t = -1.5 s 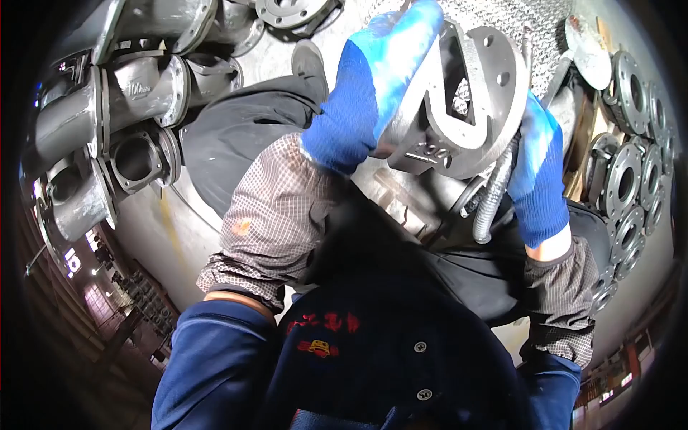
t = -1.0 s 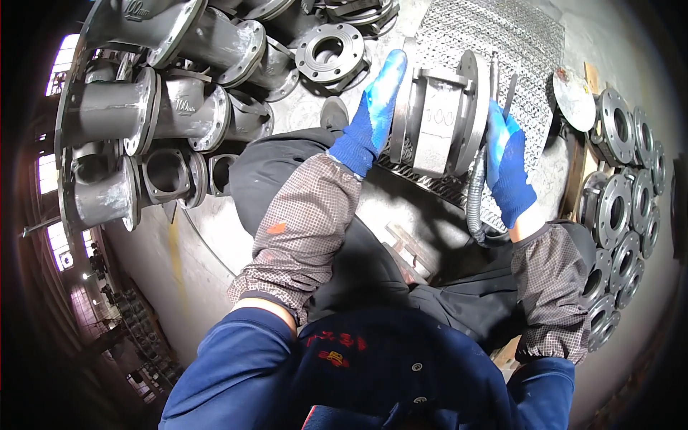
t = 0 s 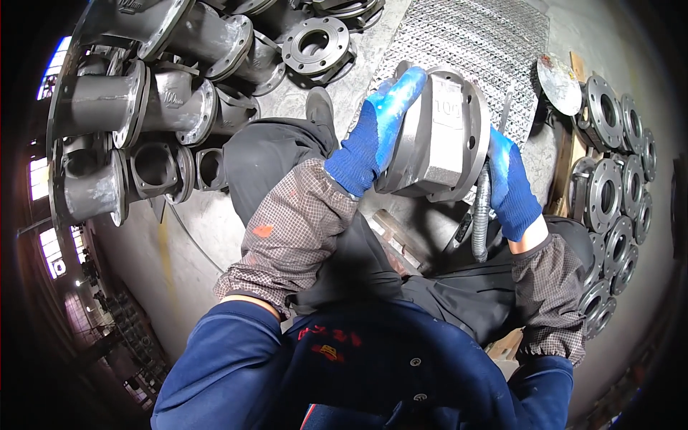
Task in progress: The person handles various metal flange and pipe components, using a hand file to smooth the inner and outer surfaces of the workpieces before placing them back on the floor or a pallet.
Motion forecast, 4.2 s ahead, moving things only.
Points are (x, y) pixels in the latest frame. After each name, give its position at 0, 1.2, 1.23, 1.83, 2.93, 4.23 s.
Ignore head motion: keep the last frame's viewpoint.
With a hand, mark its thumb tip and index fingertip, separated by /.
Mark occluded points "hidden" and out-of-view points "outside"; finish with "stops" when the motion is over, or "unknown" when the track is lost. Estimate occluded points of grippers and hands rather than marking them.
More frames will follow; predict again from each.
flanged metal valve body: (439, 134) (423, 99) (425, 103) (424, 128) (466, 109) (469, 150)
metal hand file: hidden (487, 91) (493, 88) (494, 80) (533, 89) (579, 150)
die grinder with ribbed hose: (484, 177) (468, 88) (473, 89) (476, 111) (512, 109) (561, 148)
left hand: (414, 79)/(426, 74) (380, 56)/(387, 50) (384, 57)/(391, 53) (387, 59)/(407, 64) (417, 26)/(443, 32) (491, 215)/(521, 176)
right hand: (475, 146)/(469, 125) (469, 86)/(455, 97) (470, 90)/(457, 98) (477, 107)/(468, 83) (507, 93)/(503, 83) (556, 145)/(546, 147)

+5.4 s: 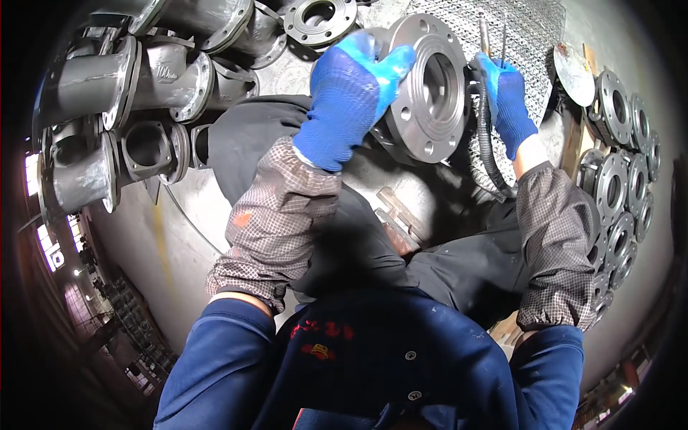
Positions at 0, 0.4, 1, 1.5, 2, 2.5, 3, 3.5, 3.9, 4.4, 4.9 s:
flanged metal valve body: (419, 90) (449, 113) (447, 115) (452, 126) (463, 114) (456, 98) (473, 83) (466, 87) (468, 124) (465, 97) (457, 99)
metal hand file: (503, 52) (519, 106) (518, 114) (524, 114) (541, 97) (534, 91) (534, 97) (528, 97) (546, 116) (542, 80) (523, 104)
die grinder with ribbed hose: (483, 62) (496, 112) (498, 102) (494, 174) (517, 142) (504, 140) (503, 138) (494, 150) (515, 170) (518, 98) (499, 150)
left hand: (412, 55)/(393, 67) (437, 34)/(427, 26) (413, 95)/(404, 70) (422, 93)/(415, 69) (441, 48)/(452, 43) (432, 12)/(447, 17) (448, 7)/(458, 9) (442, 36)/(450, 34) (451, 48)/(465, 54) (436, 11)/(453, 20) (428, 69)/(426, 50)
right hand: (480, 56)/(478, 64) (492, 108)/(479, 116) (490, 122)/(480, 109) (492, 133)/(486, 112) (512, 111)/(504, 92) (518, 86)/(495, 85) (521, 86)/(500, 88) (514, 92)/(496, 94) (510, 145)/(511, 109) (511, 96)/(507, 76) (505, 101)/(491, 106)

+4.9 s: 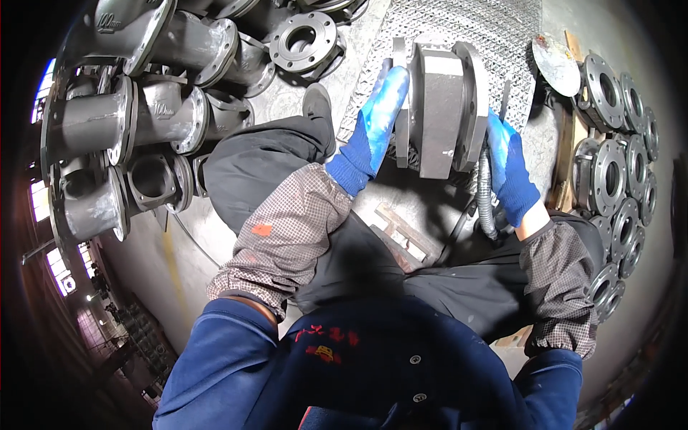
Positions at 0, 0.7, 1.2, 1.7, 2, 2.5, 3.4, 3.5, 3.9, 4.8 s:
flanged metal valve body: (439, 110) (437, 123) (446, 99) (450, 92) (455, 88) (457, 97) (446, 104) (446, 104) (446, 104) (426, 120)
metal hand file: (504, 105) (510, 82) (531, 87) (532, 80) (541, 85) (577, 124) (456, 174) (455, 166) (472, 199) (510, 75)
die grinder with ribbed hose: (485, 156) (490, 118) (510, 114) (506, 104) (514, 103) (557, 135) (441, 132) (440, 126) (515, 57) (517, 57)
left hand: (402, 85)/(402, 65) (396, 54)/(417, 57) (376, 23)/(396, 25) (444, 44)/(425, 27) (465, 47)/(429, 26) (498, 149)/(514, 103) (462, 157)/(480, 145) (462, 127)/(481, 136) (465, 196)/(452, 201) (371, 113)/(375, 124)
right hand: (485, 106)/(473, 112) (490, 117)/(484, 85) (508, 112)/(507, 84) (502, 101)/(508, 75) (520, 84)/(511, 85) (555, 121)/(543, 122) (460, 182)/(463, 171) (463, 171)/(466, 155) (506, 62)/(513, 74) (492, 82)/(491, 82)

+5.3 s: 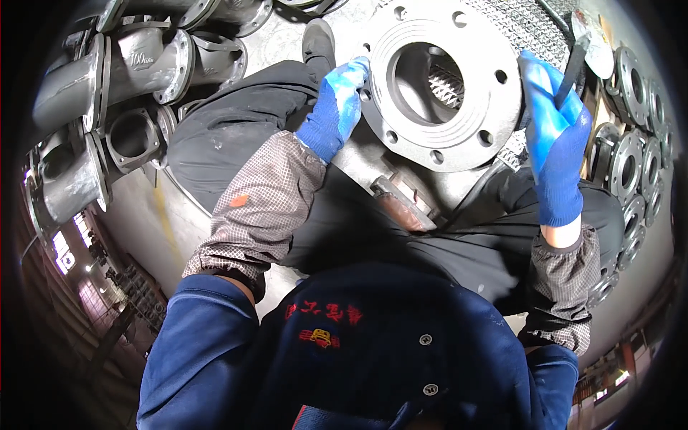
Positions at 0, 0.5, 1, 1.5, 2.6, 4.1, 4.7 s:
flanged metal valve body: (439, 86) (488, 120) (520, 116) (539, 85) (560, 148) (523, 160) (526, 154)
metal hand file: (570, 77) (534, 142) (570, 115) (568, 149) (552, 158) (596, 265) hidden
left hand: (360, 71)/(379, 69) (473, 82)/(456, 76) (530, 82)/(509, 63) (553, 114)/(542, 71) (570, 157)/(585, 124) (576, 112)/(550, 100) (581, 122)/(560, 106)
right hand: (527, 75)/(525, 60) (541, 113)/(528, 113) (548, 115)/(535, 121) (551, 139)/(537, 135) (543, 153)/(532, 148) (564, 200)/(559, 173) (582, 181)/(577, 163)

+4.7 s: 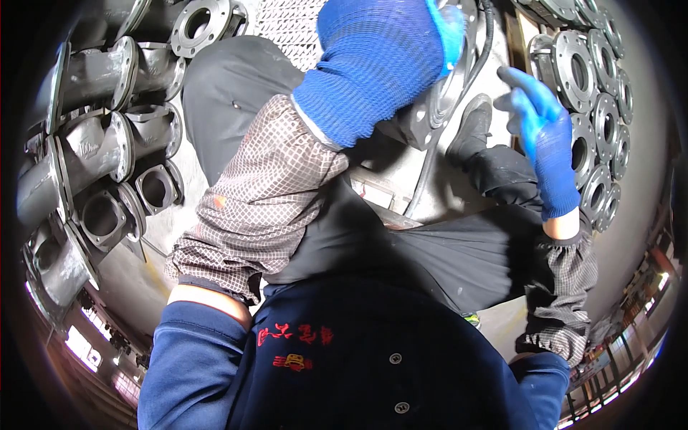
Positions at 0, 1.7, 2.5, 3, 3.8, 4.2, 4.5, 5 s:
flanged metal valve body: (430, 91) (590, 283) (587, 298) (579, 252) stops
metal hand file: hidden (576, 329) (551, 332) (548, 274) (485, 266) (554, 274) (646, 277) (471, 185)
left hand: (461, 21)/(434, 21) (613, 225)/(596, 214) (585, 280)/(588, 272) (615, 256)/(615, 254) (613, 376)/(629, 363) outside (317, 399)/outside (196, 34)/(197, 34)
right hand: (518, 93)/(504, 78) (576, 309)/(581, 298) (554, 317)/(558, 309) (565, 281)/(562, 274) (503, 254)/(496, 243) (532, 227)/(524, 214) (651, 257)/(651, 214) (496, 131)/(423, 127)

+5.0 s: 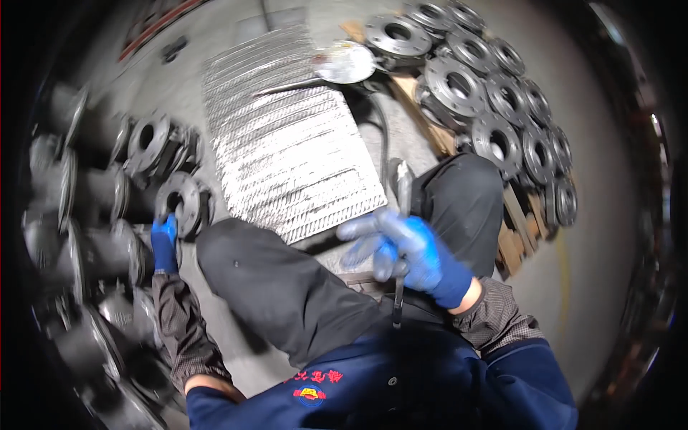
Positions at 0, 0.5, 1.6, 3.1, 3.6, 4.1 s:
flanged metal valve body: (183, 205) (182, 207) (251, 296) (253, 307) (223, 316) (239, 205)
metal hand file: (401, 247) (398, 209) (187, 243) (222, 287) (226, 232) (246, 129)
left hand: (180, 211)/(180, 211) (202, 207)/(180, 198) (283, 299)/(271, 294) (258, 337)/(263, 328) (222, 350)/(222, 336) (206, 233)/(211, 230)
right hand: (394, 210)/(358, 232) (377, 226)/(362, 211) (166, 234)/(168, 252) (243, 286)/(245, 285) (193, 290)/(194, 289) (246, 157)/(245, 155)

